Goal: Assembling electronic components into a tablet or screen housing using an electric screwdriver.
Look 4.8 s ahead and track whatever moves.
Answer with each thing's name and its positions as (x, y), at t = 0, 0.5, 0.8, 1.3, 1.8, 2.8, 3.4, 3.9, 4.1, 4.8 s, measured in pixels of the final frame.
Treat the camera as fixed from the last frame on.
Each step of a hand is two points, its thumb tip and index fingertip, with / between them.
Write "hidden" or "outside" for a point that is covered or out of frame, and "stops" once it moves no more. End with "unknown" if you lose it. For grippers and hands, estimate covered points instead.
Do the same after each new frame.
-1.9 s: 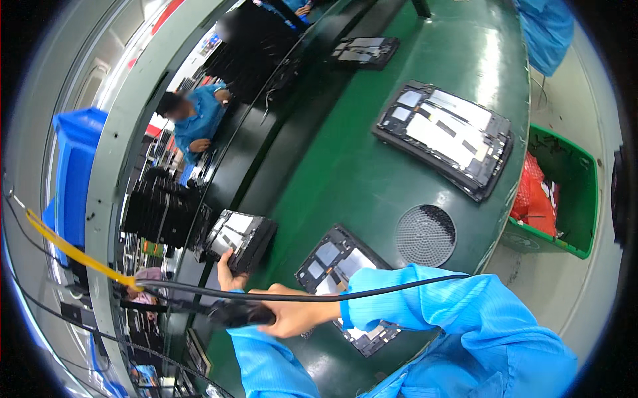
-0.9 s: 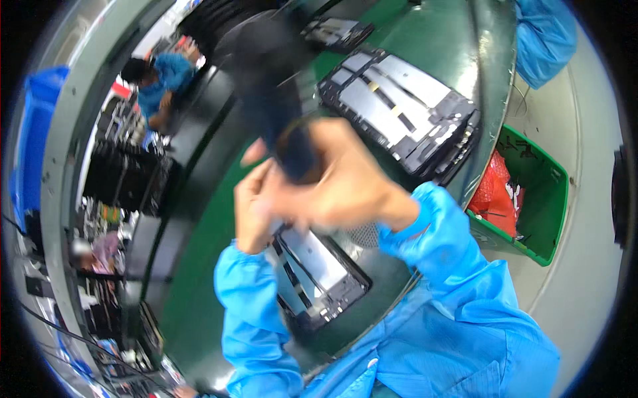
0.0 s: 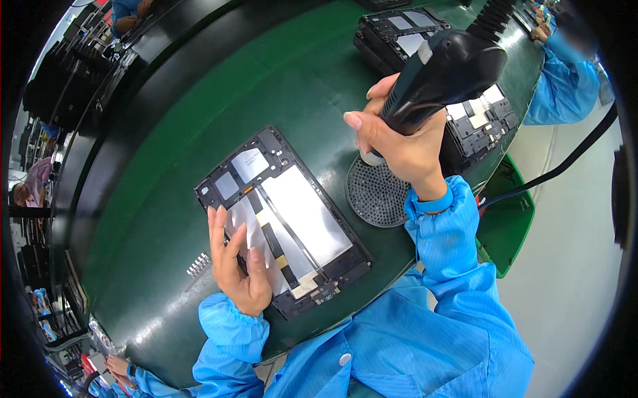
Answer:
black electric screwdriver: (434, 82) (452, 121) (234, 137) (244, 141) (250, 150) (333, 134) (175, 335) (158, 317) (163, 314) (440, 85)
black tablet housing with silver panels: (429, 60) (429, 60) (429, 60) (429, 60) (429, 60) (429, 60) (426, 61) (423, 52) (416, 37) (224, 175)
black tablet housing with silver panels: (282, 221) (282, 221) (282, 221) (282, 221) (282, 221) (203, 143) (106, 183) stops
left hand: (252, 248)/(243, 226) (312, 263)/(305, 246) (340, 278)/(333, 262) (355, 272)/(346, 257) (359, 269)/(351, 256) (245, 202)/(241, 184) (398, 173)/(431, 115) (376, 115)/(421, 91) (377, 73)/(417, 45) (188, 252)/(186, 228)
right hand: (352, 118)/(368, 94) (352, 135)/(381, 75) (203, 221)/(187, 169) (215, 218)/(200, 180) (218, 224)/(209, 187) (242, 208)/(244, 165) (238, 374)/(215, 354) (242, 370)/(212, 349) (242, 364)/(212, 343) (344, 128)/(364, 102)

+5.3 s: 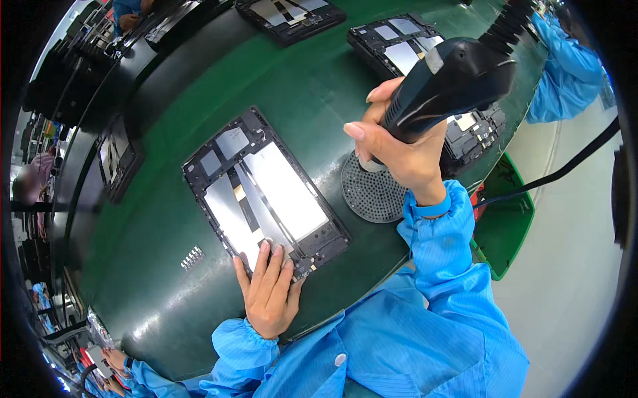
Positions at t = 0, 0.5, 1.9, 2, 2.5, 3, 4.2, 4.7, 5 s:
black electric screwdriver: (439, 90) (439, 91) (484, 162) (484, 161) (399, 168) (260, 131) (238, 120) (249, 124) (479, 98)
black tablet housing with silver panels: (265, 197) (279, 218) stops
strip of small metal clips: (191, 259) (191, 259) (229, 259) (225, 258) hidden hidden hidden hidden hidden
left hand: (295, 282)/(289, 263) (299, 283)/(299, 270) (220, 269)/(212, 271) (218, 270)/(213, 268) (251, 209)/(252, 204) (261, 197)/(261, 194) (269, 196)/(268, 194) (272, 190)/(270, 189) (249, 203)/(227, 177)
right hand: (354, 130)/(372, 93) (349, 133)/(369, 101) (442, 170)/(457, 105) (421, 178)/(447, 100) (283, 224)/(289, 143) (216, 208)/(193, 162) (208, 202)/(195, 166) (218, 199)/(205, 163) (387, 123)/(406, 56)

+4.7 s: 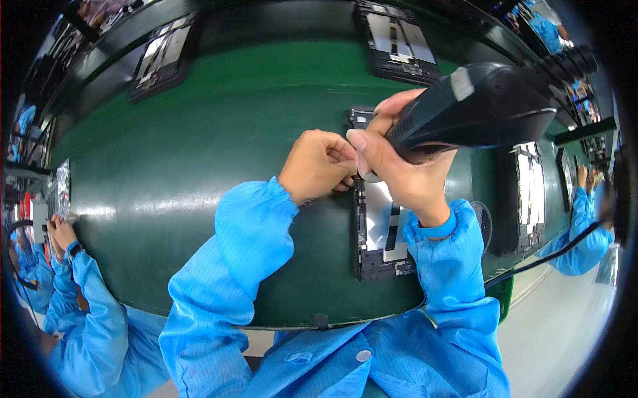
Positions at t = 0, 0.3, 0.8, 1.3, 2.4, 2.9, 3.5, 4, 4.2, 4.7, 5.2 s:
black electric screwdriver: (464, 111) (560, 191) (532, 180) (527, 176) (464, 82) (459, 91) (551, 122) (570, 179) (578, 187) (541, 165) (543, 143)
black tablet housing with silver panels: (387, 194) (387, 194) (387, 194) (387, 194) (387, 194) (387, 194) (387, 194) (441, 190) (455, 144) (332, 16) (297, 8)
left hand: (358, 163)/(356, 161) (333, 160)/(318, 124) (302, 149)/(289, 95) (302, 146)/(290, 93) (361, 160)/(353, 118) (365, 161)/(353, 118) (412, 163)/(387, 121) (430, 284)/(443, 265) (430, 216)/(446, 199) (354, 63)/(370, 38) (260, 35)/(279, 6)
right hand: (364, 135)/(394, 101) (516, 174)/(539, 149) (479, 163)/(497, 155) (465, 162)/(489, 152) (358, 115)/(380, 80) (365, 115)/(386, 85) (502, 114)/(510, 91) (592, 195)/(546, 170) (593, 190)/(542, 196) (556, 181)/(530, 177) (558, 163)/(533, 169)

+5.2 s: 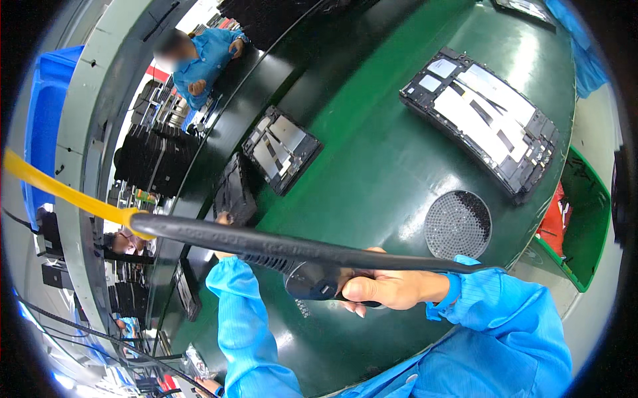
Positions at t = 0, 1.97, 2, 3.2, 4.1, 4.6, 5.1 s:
black electric screwdriver: (319, 279) (437, 175) (439, 171) (507, 107) (499, 97) (482, 105) (439, 225)
black tablet housing with silver panels: (234, 194) (236, 217) stops
strip of small metal clips: (302, 307) (331, 303) (329, 302) (336, 291) stops
left hand: (234, 229)/(225, 209) (323, 315)/(315, 309) (320, 314)/(313, 308) (416, 259)/(413, 251) (367, 260)/(366, 251) (369, 277)/(366, 272) (321, 273)/(323, 269)
right hand: (338, 289)/(335, 292) (396, 244)/(403, 166) (398, 240)/(403, 164) (463, 148)/(471, 129) (468, 143)/(475, 126) (447, 153)/(452, 134) (390, 233)/(403, 191)

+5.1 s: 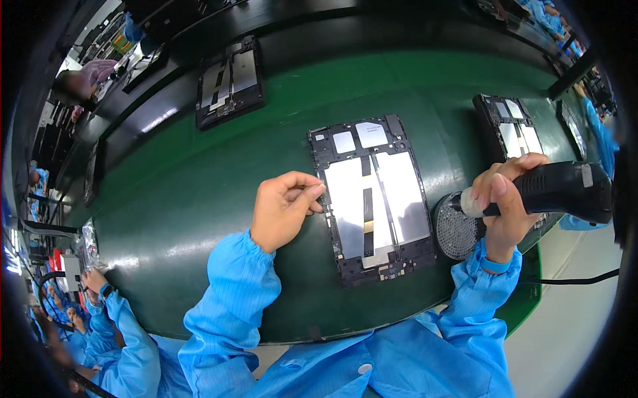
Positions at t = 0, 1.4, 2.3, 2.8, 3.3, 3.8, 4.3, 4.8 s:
black electric screwdriver: (546, 191) (268, 151) (541, 168) (572, 183) (555, 180) (541, 173) (575, 186) (480, 179)
left hand: (318, 188)/(319, 185) (283, 196)/(279, 196) (341, 185)/(325, 182) (425, 104)/(418, 99) (395, 134)/(393, 127) unknown
right hand: (495, 177)/(523, 153) (235, 182)/(241, 159) (423, 184)/(472, 136) (544, 198)/(550, 176) (518, 175)/(531, 168) (505, 168)/(516, 163) (531, 171)/(549, 158) (354, 205)/(391, 150)

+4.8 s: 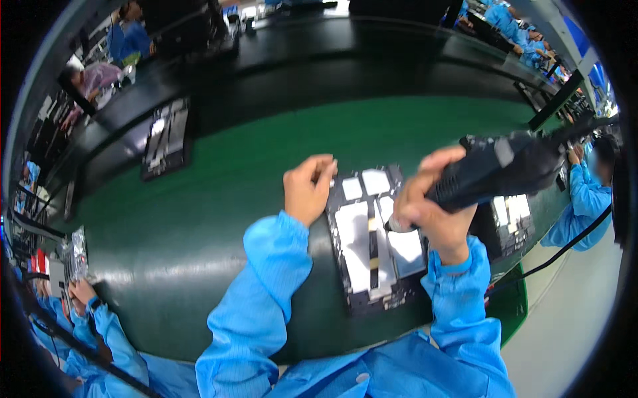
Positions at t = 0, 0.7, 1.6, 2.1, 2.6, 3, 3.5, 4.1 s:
black electric screwdriver: (483, 174) (329, 171) (317, 186) (383, 173) (512, 213) (534, 198) (531, 206) (519, 212)
black tablet housing with silver panels: (377, 239) (377, 239) (377, 239) (377, 239) (377, 239) (372, 228) (347, 158) (293, 88)
left hand: (332, 165)/(331, 161) (311, 178)/(310, 170) (303, 183)/(303, 178) (309, 163)/(309, 158) (354, 95)/(333, 64) (440, 293)/(442, 267) (397, 229)/(410, 203) (310, 132)/(309, 109)
right hand: (399, 203)/(424, 162) (281, 200)/(291, 176) (272, 211)/(285, 193) (306, 193)/(327, 163) (452, 243)/(469, 206) (508, 240)/(499, 193) (510, 249)/(501, 208) (485, 258)/(486, 213)

